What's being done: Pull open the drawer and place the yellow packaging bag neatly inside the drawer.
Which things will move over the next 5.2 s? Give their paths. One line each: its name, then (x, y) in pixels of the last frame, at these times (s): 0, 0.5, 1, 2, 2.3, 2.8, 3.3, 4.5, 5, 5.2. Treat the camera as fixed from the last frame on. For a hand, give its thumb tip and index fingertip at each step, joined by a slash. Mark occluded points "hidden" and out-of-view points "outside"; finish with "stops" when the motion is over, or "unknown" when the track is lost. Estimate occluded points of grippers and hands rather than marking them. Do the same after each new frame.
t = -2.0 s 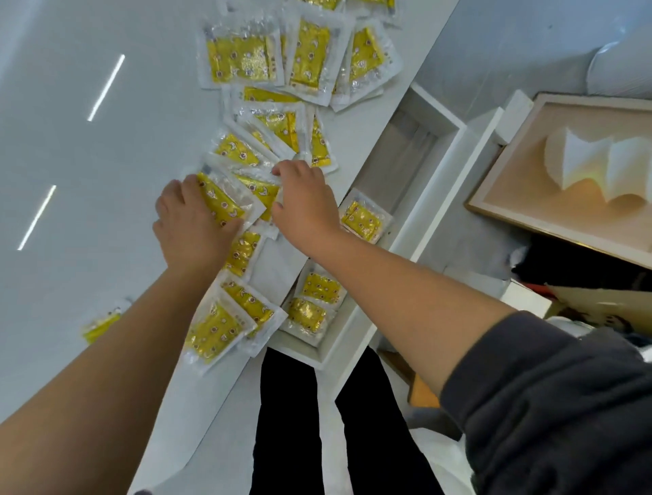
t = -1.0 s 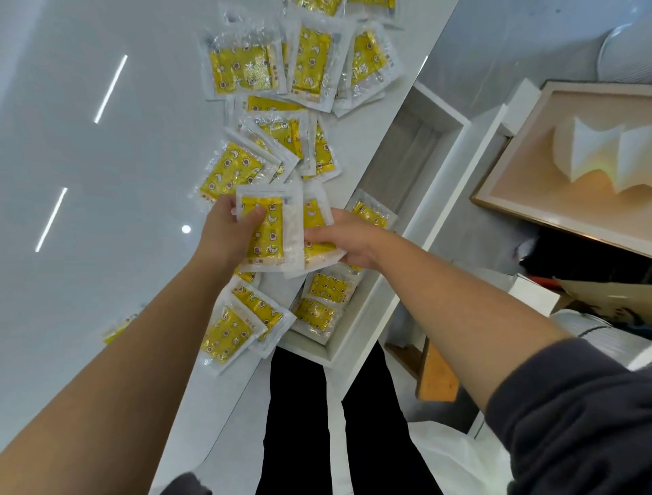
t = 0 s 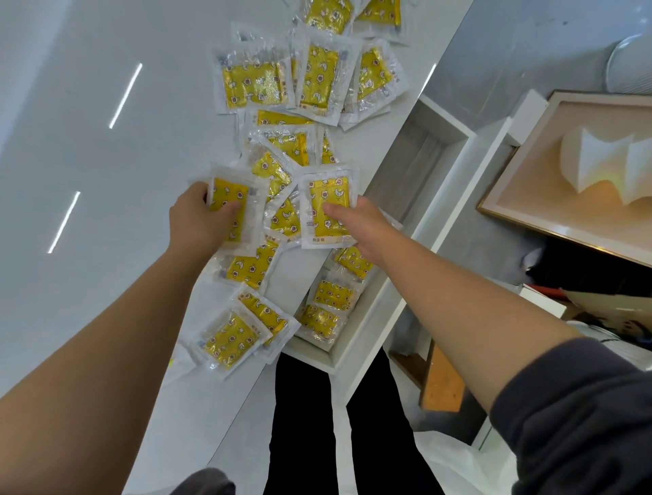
yellow packet in clear wrapper: (329, 207) (282, 255) (278, 252) (299, 247) (330, 244) (301, 258) (318, 254) (389, 235) (440, 155) (427, 155)
yellow packet in clear wrapper: (234, 207) (200, 254) (215, 258) (216, 247) (223, 248) (195, 258) (226, 254) (345, 245) (392, 215) (391, 206)
left hand: (236, 198)/(225, 199) (205, 242)/(200, 231) (223, 248)/(220, 234) (216, 235)/(215, 225) (221, 231)/(221, 227) (195, 240)/(190, 239) (233, 235)/(222, 227) (346, 225)/(339, 222) (382, 212)/(364, 215) (381, 203)/(360, 207)
right hand: (320, 206)/(321, 201) (271, 253)/(277, 252) (270, 251)/(273, 249) (283, 239)/(294, 238) (319, 240)/(319, 236) (298, 249)/(299, 251) (305, 248)/(306, 237) (378, 237)/(370, 229) (433, 158)/(432, 154) (424, 159)/(424, 154)

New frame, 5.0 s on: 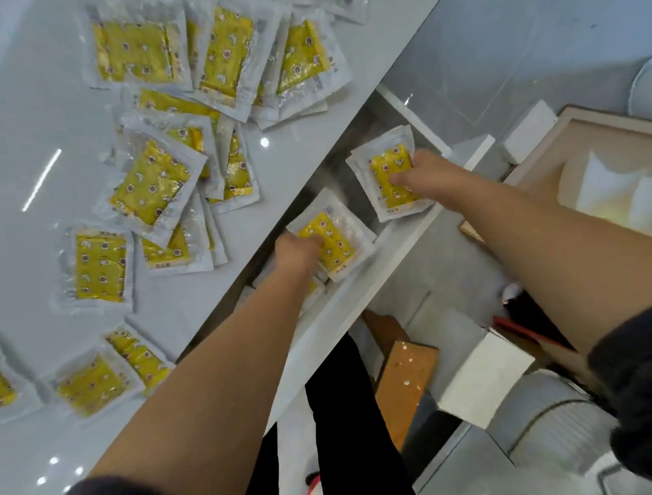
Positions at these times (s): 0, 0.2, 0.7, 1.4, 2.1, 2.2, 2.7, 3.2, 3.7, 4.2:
yellow packet in clear wrapper: (392, 175) (380, 171) (375, 167) (368, 165) (362, 172) (362, 171) (365, 171) (373, 167) stops
yellow packet in clear wrapper: (330, 240) (336, 227) (339, 217) (351, 222) (348, 225) (349, 226) (353, 224) (346, 217) stops
yellow packet in clear wrapper: (151, 183) (151, 183) (151, 183) (151, 183) (151, 183) (151, 183) (151, 183) (151, 183) (167, 163) (159, 178)
yellow packet in clear wrapper: (171, 245) (171, 245) (171, 245) (171, 245) (171, 245) (171, 245) (171, 245) (171, 245) (186, 240) (201, 235)
left hand: (319, 234)/(302, 233) (326, 221)/(305, 221) (319, 214)/(316, 204) (336, 222)/(344, 180) (338, 218)/(340, 180) (339, 215)/(339, 180) (341, 208)/(334, 177) (332, 197)/(335, 197) (196, 205)/(173, 176) (183, 201)/(128, 171)
right hand: (386, 176)/(389, 170) (379, 174)/(382, 167) (381, 169)/(384, 150) (390, 180)/(380, 137) (381, 185)/(351, 143) (382, 186)/(354, 144) (385, 188)/(361, 145) (370, 174)/(362, 165) (267, 188)/(263, 180) (201, 179)/(212, 176)

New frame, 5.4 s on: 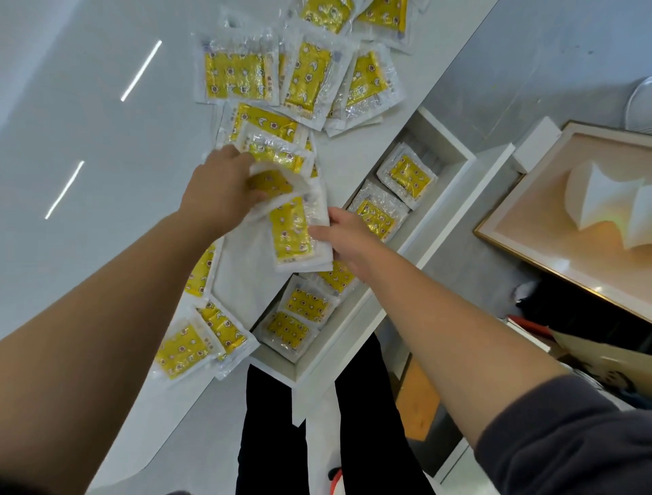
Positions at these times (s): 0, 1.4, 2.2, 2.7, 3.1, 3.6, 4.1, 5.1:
yellow packet in clear wrapper: (271, 184) (382, 209) (375, 197) (379, 200) (376, 197) (371, 194) (385, 205) (389, 199)
yellow packet in clear wrapper: (293, 229) (431, 216) (410, 169) (408, 172) (419, 153) (416, 161) stops
left hand: (265, 192)/(249, 177) (393, 203)/(368, 180) (377, 201)/(378, 196) (381, 201)/(376, 200) unknown
right hand: (308, 232)/(306, 219) (428, 201)/(424, 196) (426, 152)/(415, 123) (424, 153)/(407, 120) (399, 169)/(373, 154) (389, 170)/(383, 166) (395, 189)/(400, 188) (408, 189)/(400, 188)

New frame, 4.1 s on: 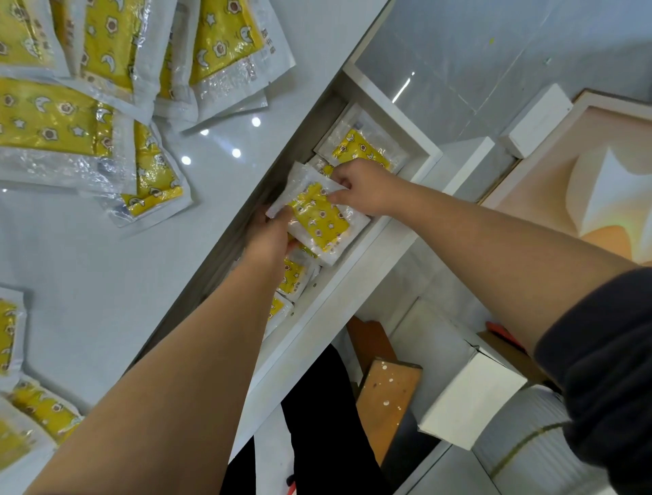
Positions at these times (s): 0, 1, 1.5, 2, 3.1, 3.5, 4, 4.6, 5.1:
yellow packet in clear wrapper: (8, 335) (8, 335) hidden hidden (6, 322) outside (20, 303) (13, 337) (228, 343)
yellow packet in clear wrapper: (154, 173) (154, 173) (156, 173) (148, 275) (89, 304) (82, 259) (112, 304) (131, 346) (274, 311)
yellow packet in clear wrapper: (56, 124) (56, 124) (66, 126) (112, 205) (22, 264) hidden hidden hidden hidden
left hand: (292, 207)/(291, 206) (262, 273)/(276, 263) (64, 204)/(34, 128) (84, 260)/(78, 215) outside outside outside outside (225, 331)/(229, 315)
right hand: (328, 197)/(340, 192) (322, 213)/(316, 207) (161, 174)/(170, 145) (132, 231)/(146, 227) (73, 312)/(79, 307) (96, 271)/(87, 237) (94, 303)/(116, 261) (111, 348)/(121, 323) (256, 316)/(257, 287)

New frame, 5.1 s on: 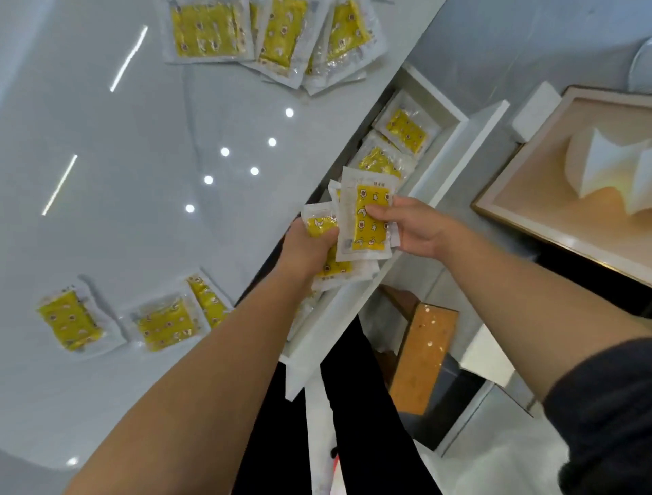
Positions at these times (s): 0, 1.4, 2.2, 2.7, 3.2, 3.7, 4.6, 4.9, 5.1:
yellow packet in clear wrapper: (331, 250) (338, 236) (332, 240) stops
yellow packet in clear wrapper: (371, 215) (356, 205) (362, 198) stops
yellow packet in clear wrapper: (209, 300) (209, 300) (209, 300) (209, 300) (199, 318) (194, 332) (248, 326) (304, 303) (334, 281)
yellow packet in clear wrapper: (167, 324) (167, 324) (167, 324) (163, 321) (177, 326) (73, 325) (185, 326) (260, 322) (287, 294)
yellow packet in clear wrapper: (71, 320) (71, 320) (71, 320) (71, 320) (71, 320) (108, 340) hidden hidden hidden
left hand: (342, 225)/(339, 220) (327, 236)/(305, 212) (271, 287)/(274, 281) (191, 319)/(184, 291) (180, 323)/(150, 320) (55, 313)/(56, 326) (146, 303)/(141, 307) (260, 283)/(240, 279) (302, 277)/(303, 280)
right hand: (364, 212)/(354, 204) (365, 198)/(334, 179) (317, 264)/(307, 258) (240, 305)/(250, 293) (222, 332)/(216, 342) (182, 343)/(196, 342) (238, 343)/(240, 325) (297, 320)/(292, 300) (326, 299)/(324, 278)

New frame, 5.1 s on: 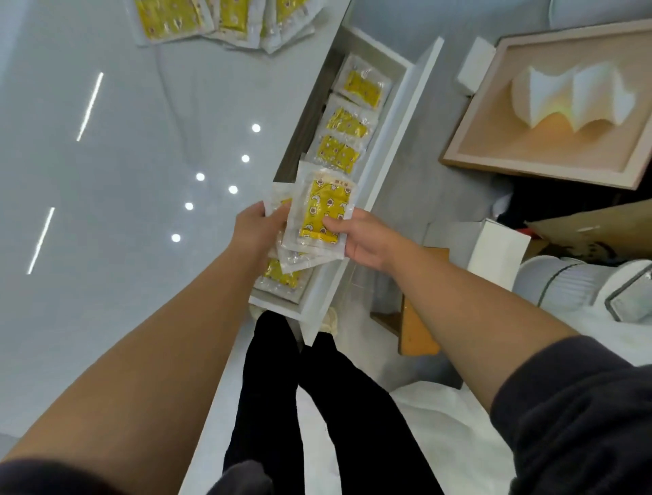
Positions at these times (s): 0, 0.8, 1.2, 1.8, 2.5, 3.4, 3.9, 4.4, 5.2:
yellow packet in clear wrapper: (324, 210) (320, 54) outside outside (330, 51) (333, 101) (342, 142) (309, 213) (300, 228)
yellow packet in clear wrapper: (284, 225) (263, 118) (250, 99) (259, 96) (248, 95) (297, 118) (313, 218) (294, 260) (292, 263)
left hand: (294, 203)/(295, 207) (237, 86)/(240, 88) (225, 65)/(226, 71) (233, 64)/(237, 66) (220, 75)/(221, 77) (273, 94)/(279, 95) (291, 210)/(292, 217) (276, 263)/(261, 269) (270, 278)/(268, 280)
right hand: (320, 224)/(314, 213) (303, 38)/(314, 54) outside outside (321, 49)/(318, 42) (327, 96)/(319, 94) (339, 134)/(346, 115) (314, 202)/(309, 187) (317, 214)/(307, 198)

